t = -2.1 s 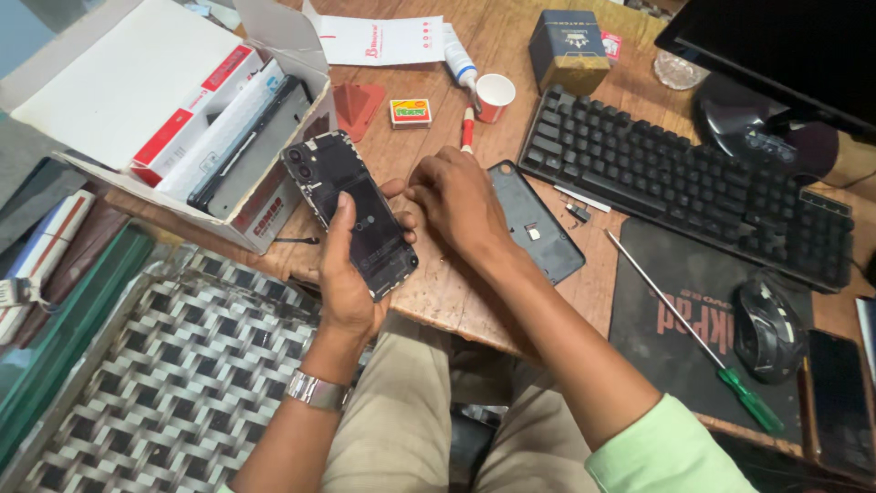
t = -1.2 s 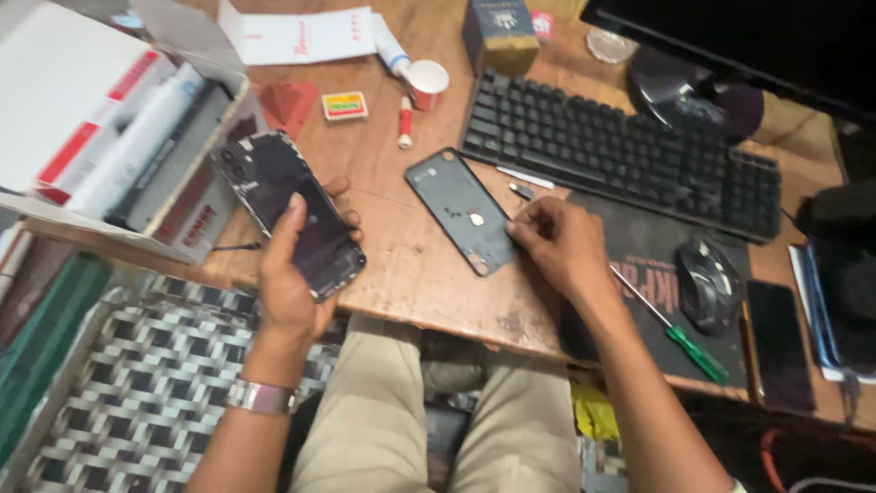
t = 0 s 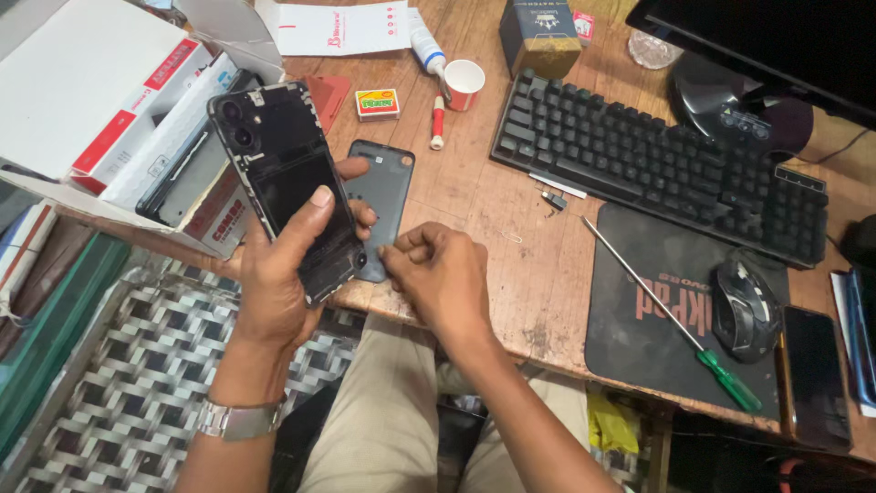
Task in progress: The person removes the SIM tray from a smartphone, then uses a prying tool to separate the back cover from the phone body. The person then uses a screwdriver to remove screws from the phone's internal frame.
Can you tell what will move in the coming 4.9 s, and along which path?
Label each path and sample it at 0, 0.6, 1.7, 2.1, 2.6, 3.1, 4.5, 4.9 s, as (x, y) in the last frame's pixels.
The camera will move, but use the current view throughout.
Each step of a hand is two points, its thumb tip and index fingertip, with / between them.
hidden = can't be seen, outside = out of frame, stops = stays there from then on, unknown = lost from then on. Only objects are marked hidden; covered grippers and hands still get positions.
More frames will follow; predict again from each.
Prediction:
black smartphone body with exposed internals: (287, 189) (373, 218) (491, 249) (499, 254) (500, 257) (504, 275) stops
small red and white screwdriver: (438, 122) (438, 122) (438, 122) (438, 122) (438, 122) (438, 122) (438, 122) (435, 149)
left hand: (323, 193)/(334, 161) (389, 212)/(415, 188) (450, 208)/(520, 211) (458, 215)/(522, 224) (457, 217)/(517, 226) (480, 247)/(450, 212) (481, 285)/(450, 242) (475, 283)/(451, 255)
right hand: (388, 254)/(397, 262) (525, 232)/(531, 227) (528, 287)/(537, 245) (508, 302)/(533, 239) (513, 304)/(536, 246) (495, 326)/(523, 253) (471, 181)/(447, 149) (453, 185)/(452, 170)

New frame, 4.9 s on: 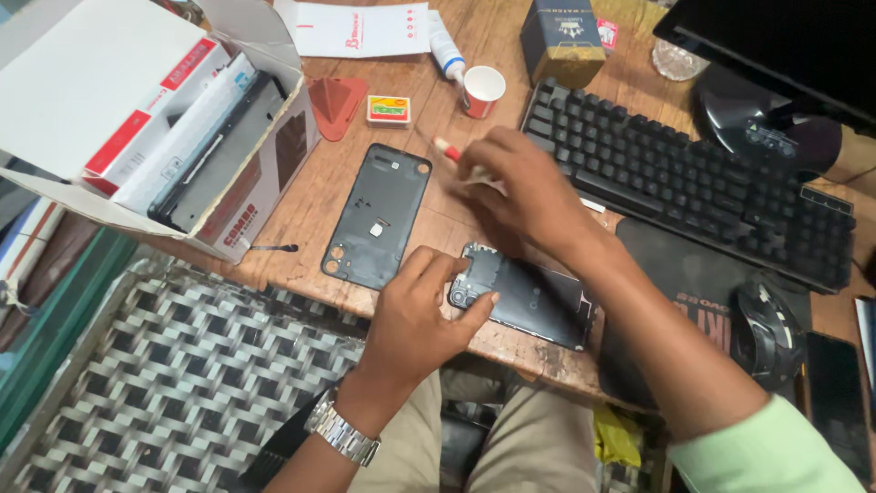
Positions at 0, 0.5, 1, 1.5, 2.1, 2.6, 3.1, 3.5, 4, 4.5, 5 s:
small red and white screwdriver: (453, 153) (591, 228) (525, 224) (511, 223) (517, 228) (514, 226) (511, 223) (508, 222) (501, 226) hidden hidden
left hand: (488, 297)/(465, 266) (493, 294)/(476, 263) (494, 298)/(475, 268) (495, 298)/(475, 267) (497, 298)/(477, 270) (496, 296)/(479, 269) (496, 295)/(478, 268) (496, 296)/(479, 269) (477, 267)/(462, 231) (479, 268)/(472, 239) (480, 266)/(473, 241)
right hand: (470, 192)/(471, 177) (609, 218)/(609, 214) (527, 235)/(543, 210) (516, 233)/(522, 205) (514, 245)/(547, 238) (521, 245)/(558, 245) (509, 242)/(467, 229) (490, 236)/(485, 197) (493, 249)/(472, 209) (486, 253)/(463, 225) (501, 254)/(478, 233)

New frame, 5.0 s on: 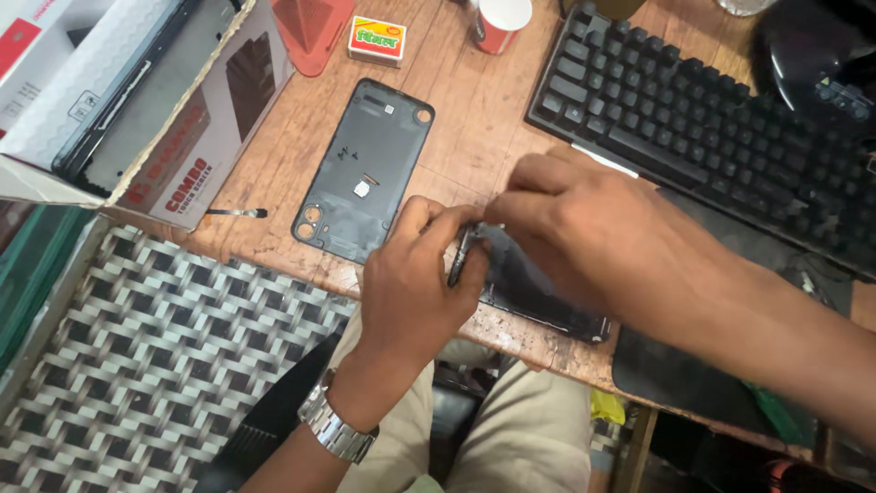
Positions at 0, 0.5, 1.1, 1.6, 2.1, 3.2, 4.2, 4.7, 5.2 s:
black smartphone body with exposed internals: (531, 279) (531, 283) (541, 292) (546, 293) (534, 287) (539, 280) stops
right hand: (511, 239)/(485, 210) (501, 228)/(534, 213) (491, 232)/(530, 213) (528, 220)/(546, 216) (512, 238)/(528, 203) (511, 214)/(530, 195) (527, 218)/(542, 203) (519, 214)/(539, 200) (517, 216)/(528, 198)

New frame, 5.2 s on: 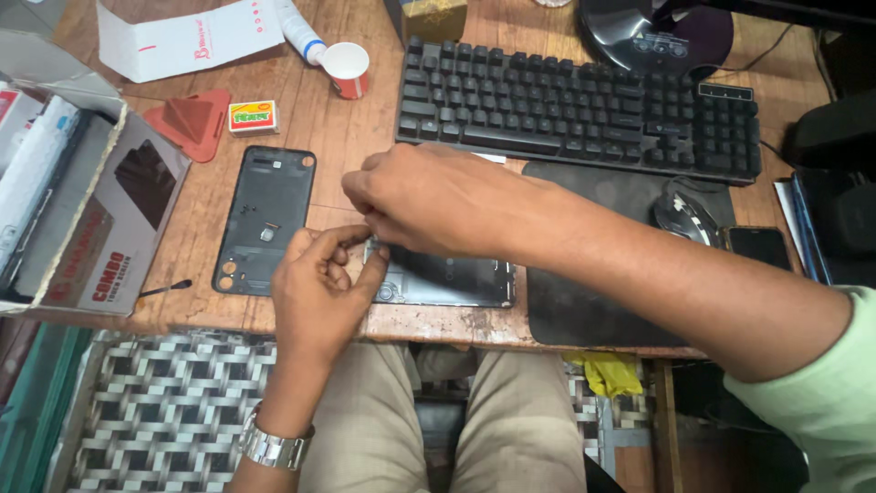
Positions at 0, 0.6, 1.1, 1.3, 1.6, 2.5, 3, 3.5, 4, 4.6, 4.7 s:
left hand: (383, 255)/(368, 231) (382, 254)/(365, 234) (382, 253)/(364, 232) (383, 253)/(365, 235) (382, 252)/(365, 232) (369, 244)/(360, 229) stops
right hand: (375, 223)/(380, 208) (370, 223)/(376, 212) (375, 227)/(378, 216) (367, 225)/(381, 214) (369, 218)/(391, 210) (368, 226)/(393, 214) (362, 240)/(359, 223) (376, 234)/(386, 213) (370, 227)/(387, 218) stops

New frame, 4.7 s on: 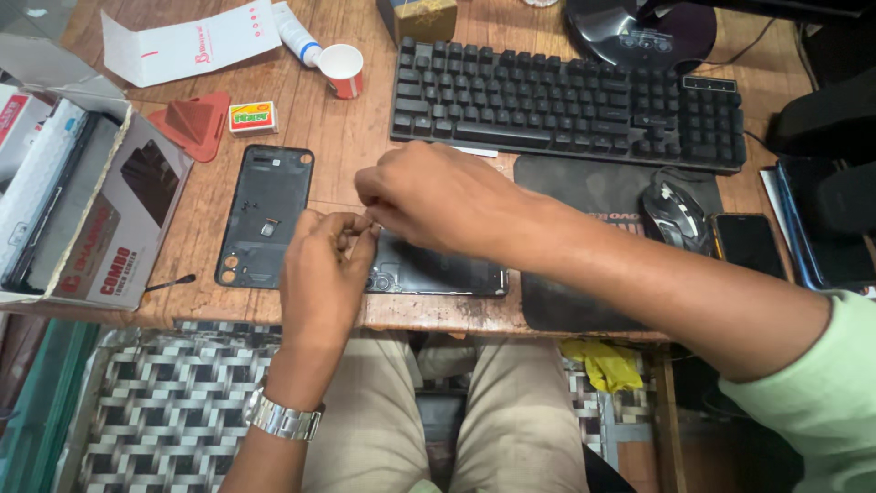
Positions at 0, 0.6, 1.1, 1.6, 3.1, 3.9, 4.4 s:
small red and white screwdriver: hidden (436, 196) (440, 199) (442, 200) (438, 204) (427, 196) (416, 199)
left hand: (374, 232)/(360, 226) (365, 225)/(354, 225) (359, 227)/(349, 227) (367, 228)/(353, 219) (365, 232)/(353, 219) (287, 202)/(278, 197) (374, 261)/(345, 211)
right hand: (375, 213)/(386, 203) (421, 208)/(427, 194) (427, 211)/(428, 197) (428, 212)/(431, 199) (424, 219)/(426, 205) (408, 212)/(417, 185) (395, 212)/(402, 190)

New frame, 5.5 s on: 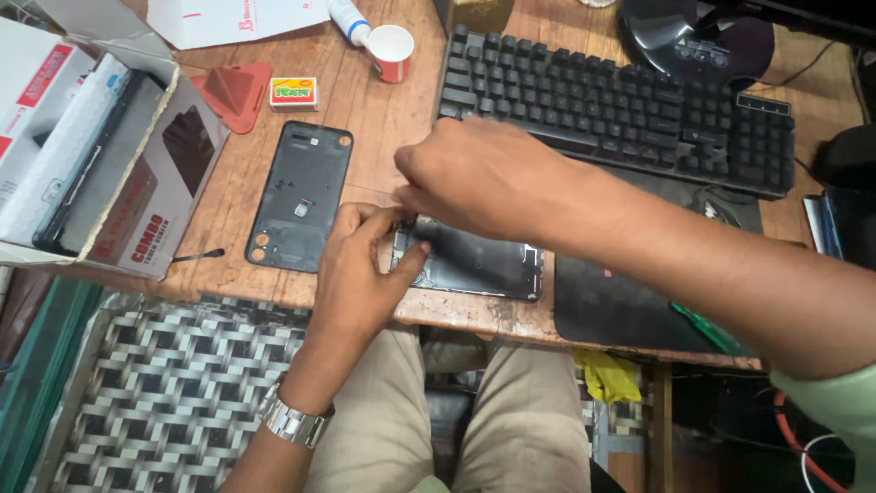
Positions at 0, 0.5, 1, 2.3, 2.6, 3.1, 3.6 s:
black smartphone body with exposed internals: (467, 260) (464, 262) (466, 265) (466, 269) (464, 267) (481, 239) (481, 239)
left hand: (422, 249)/(408, 211) (421, 250)/(409, 211) (421, 254)/(408, 218) (423, 257)/(409, 221) (421, 256)/(406, 220) (460, 298)/(308, 133) unknown
right hand: (407, 198)/(430, 184) (415, 197)/(452, 187) (424, 218)/(405, 215) (411, 210)/(434, 196) (417, 210)/(443, 199) (421, 208)/(447, 201) (375, 215)/(368, 212)

